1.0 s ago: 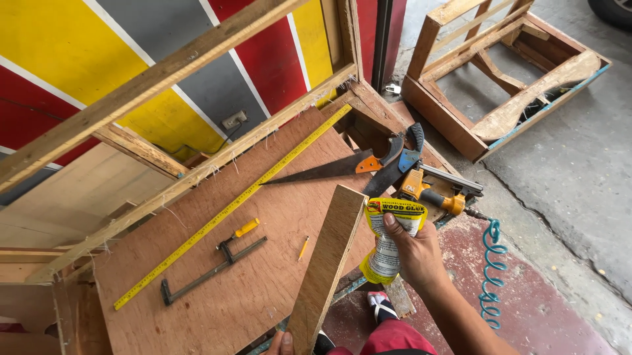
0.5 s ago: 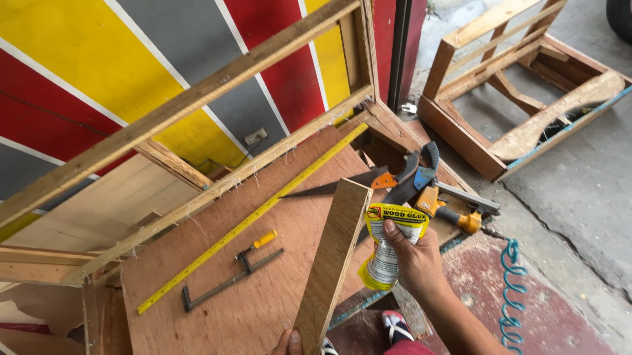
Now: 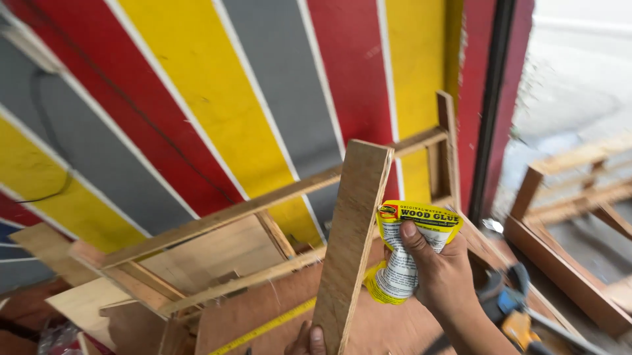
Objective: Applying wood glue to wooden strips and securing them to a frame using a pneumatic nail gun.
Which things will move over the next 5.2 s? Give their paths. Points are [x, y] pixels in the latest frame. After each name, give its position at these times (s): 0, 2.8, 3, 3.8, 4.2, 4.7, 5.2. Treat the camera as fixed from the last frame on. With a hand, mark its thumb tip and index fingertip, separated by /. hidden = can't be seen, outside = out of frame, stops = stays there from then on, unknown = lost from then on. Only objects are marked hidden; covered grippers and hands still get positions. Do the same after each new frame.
long plywood strip: [350, 251] hidden outside outside outside outside outside
yellow wood glue pouch: [408, 251] outside outside outside outside outside outside
right hand: [405, 225]/[393, 226] outside outside outside outside outside outside

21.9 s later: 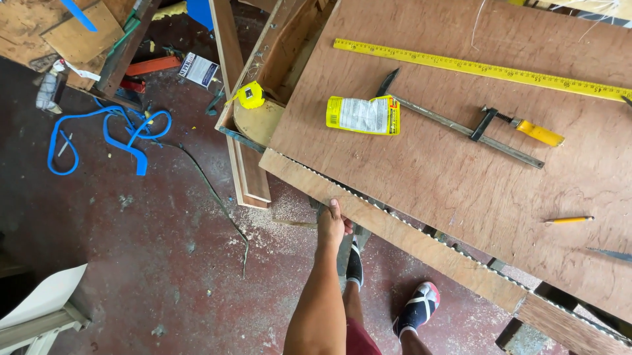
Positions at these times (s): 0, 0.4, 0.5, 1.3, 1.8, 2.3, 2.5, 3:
long plywood strip: [444, 258] [455, 259] [457, 261] [424, 246] [421, 246] [439, 247] [435, 242] [492, 271]
left hand: [333, 201]/[351, 224] [332, 196]/[349, 218] [332, 194]/[350, 219] [316, 188]/[325, 213] [305, 184]/[318, 216] [361, 213]/[362, 213] [475, 301]/[499, 271] [542, 323]/[591, 300]

